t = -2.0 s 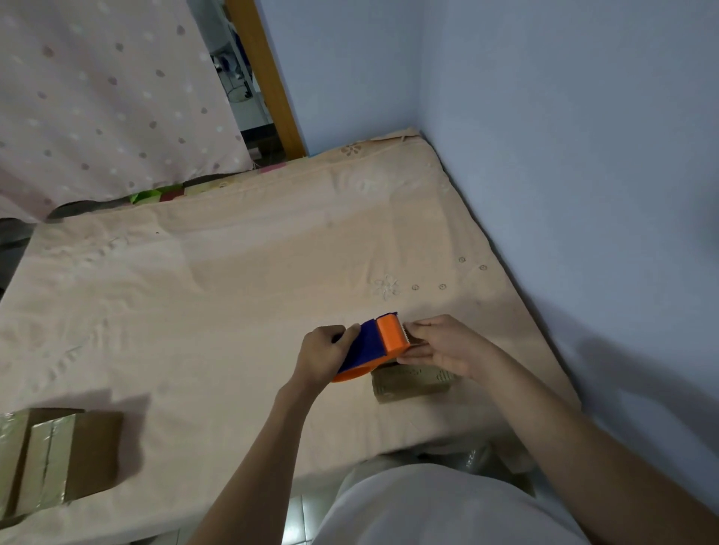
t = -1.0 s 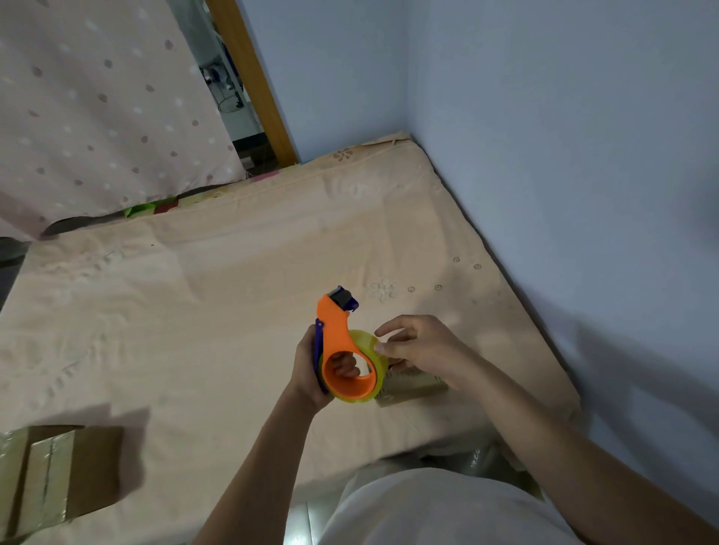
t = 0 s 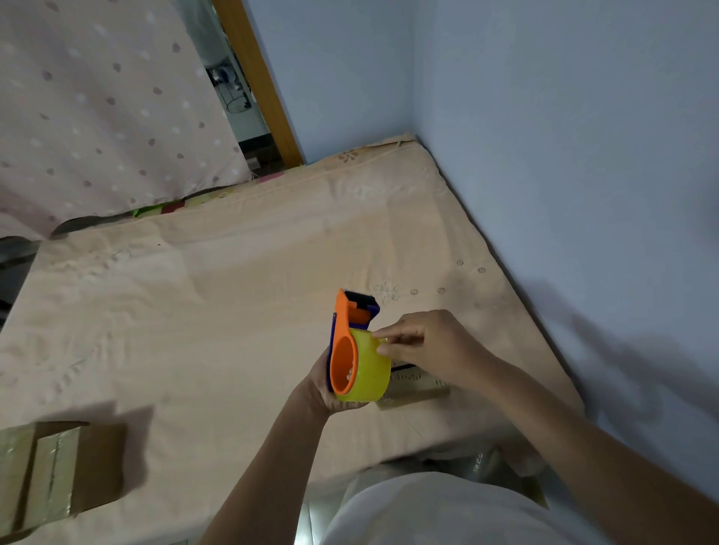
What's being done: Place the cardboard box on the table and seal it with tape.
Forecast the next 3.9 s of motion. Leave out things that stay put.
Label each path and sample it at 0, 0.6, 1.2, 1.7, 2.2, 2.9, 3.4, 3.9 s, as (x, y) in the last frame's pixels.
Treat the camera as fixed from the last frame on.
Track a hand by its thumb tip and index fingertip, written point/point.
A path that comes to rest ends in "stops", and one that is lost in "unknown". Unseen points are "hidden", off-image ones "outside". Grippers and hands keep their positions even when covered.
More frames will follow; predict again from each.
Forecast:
orange and blue tape dispenser with yellowish tape roll: (358, 352) (360, 355) (361, 351) (356, 345) (362, 331) (365, 326) (370, 333) (370, 338)
left hand: (361, 308)/(376, 315) (384, 328)/(392, 336) unknown
right hand: (381, 348)/(373, 329) (387, 348)/(376, 334) (389, 347)/(379, 332) (387, 347)/(378, 328) (366, 346)/(377, 326) (389, 329)/(380, 312) (387, 336)/(382, 327) (387, 340)/(385, 340)

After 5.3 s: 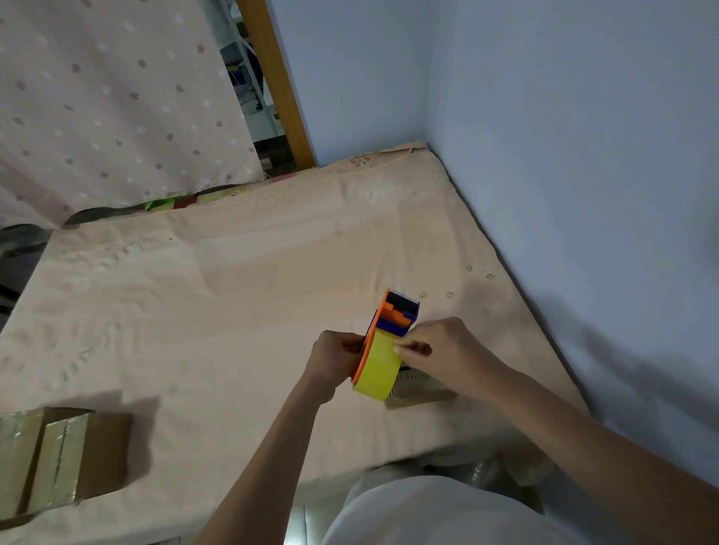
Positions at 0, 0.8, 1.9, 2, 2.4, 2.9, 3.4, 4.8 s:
left hand: (366, 352)/(374, 344) (361, 356)/(369, 350) (361, 355)/(369, 349) (360, 356)/(369, 350) (361, 361)/(371, 357) (360, 363)/(372, 357) (370, 363)/(380, 360) (367, 356)/(380, 350)
right hand: (397, 347)/(395, 339) (391, 347)/(389, 346) (391, 351)/(386, 348) (390, 349)/(385, 344) (389, 352)/(397, 354) (388, 355)/(399, 356) (396, 342)/(397, 346) (406, 332)/(402, 337)

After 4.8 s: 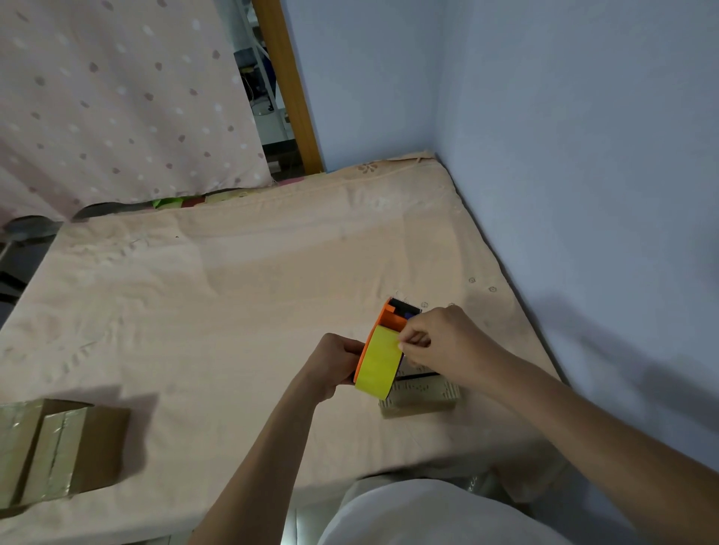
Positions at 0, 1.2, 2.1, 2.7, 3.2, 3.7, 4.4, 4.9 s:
orange and blue tape dispenser with yellowish tape roll: (383, 349) (385, 360) (385, 340) (378, 329) (366, 336) (363, 337) (358, 325) (362, 330)
left hand: (366, 364)/(379, 358) (364, 370)/(379, 364) (367, 347)/(376, 339) (357, 332)/(363, 319) (348, 338)/(353, 328) (339, 342)/(347, 333) (337, 327)/(344, 318) (340, 331)/(348, 323)
right hand: (406, 342)/(402, 346) (404, 345)/(409, 353) (407, 332)/(397, 334) (381, 329)/(375, 304) (366, 330)/(363, 313) (363, 318)/(359, 309) (354, 316)/(357, 301) (355, 313)/(357, 304)

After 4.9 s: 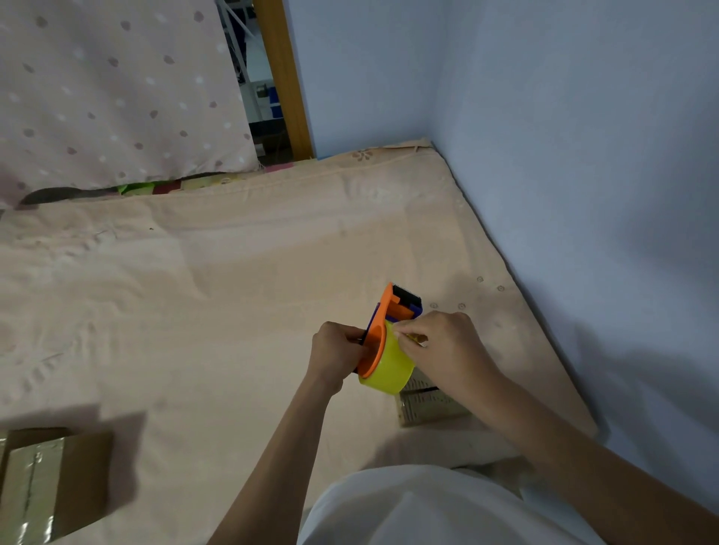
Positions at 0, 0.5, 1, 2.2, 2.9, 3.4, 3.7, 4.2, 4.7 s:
right hand: (393, 333)/(392, 321) (394, 330)/(392, 317) (402, 320)/(401, 326) (393, 326)/(393, 325) (394, 331)/(400, 335) (398, 325)/(403, 333) (390, 328)/(389, 318) (395, 319)/(399, 327) (416, 311)/(413, 318)

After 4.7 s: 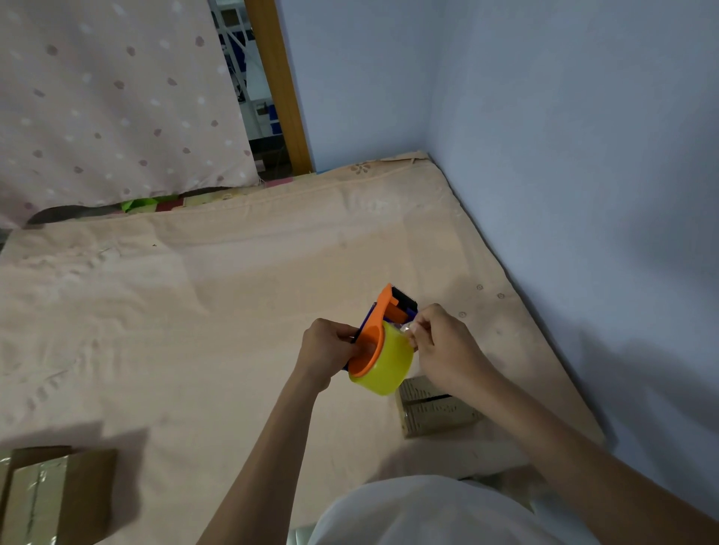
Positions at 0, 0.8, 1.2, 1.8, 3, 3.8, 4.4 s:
orange and blue tape dispenser with yellowish tape roll: (381, 343) (378, 344) (373, 347) (373, 338) (362, 334) (353, 359) (385, 377)
left hand: (359, 347)/(364, 334) (355, 344)/(366, 332) (352, 345)/(363, 332) (354, 334)/(359, 320) (345, 323)/(344, 319) (326, 361)/(347, 349) (366, 388)/(372, 361)
right hand: (415, 320)/(413, 327) (417, 320)/(397, 327) (386, 329)/(400, 322) (409, 331)/(404, 332) (412, 325)/(404, 328) (452, 340)/(450, 351) (465, 379)/(452, 384)

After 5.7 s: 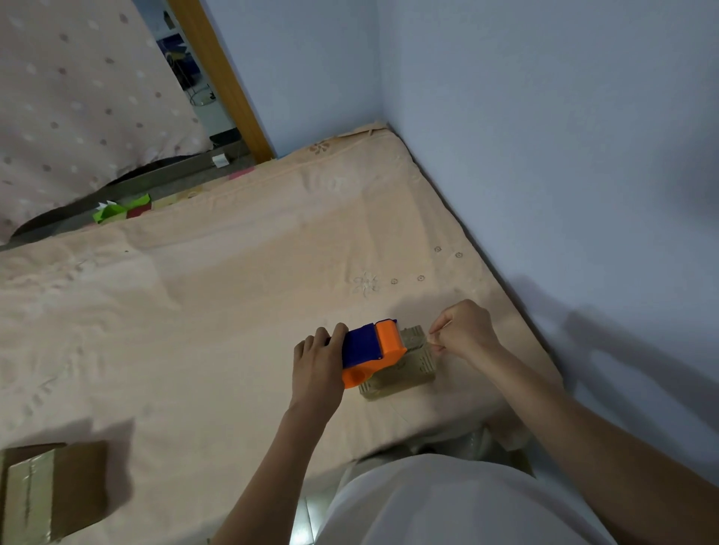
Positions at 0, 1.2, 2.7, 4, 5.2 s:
orange and blue tape dispenser with yellowish tape roll: (368, 352) (351, 367) (350, 369) (312, 379) (321, 363)
left hand: (342, 363)/(343, 332) (330, 378)/(328, 345) (324, 382)/(328, 347) (276, 423)/(293, 369) (311, 380)/(313, 367)
right hand: (434, 339)/(432, 337) (456, 348)/(454, 342) (399, 353)/(420, 343) stops

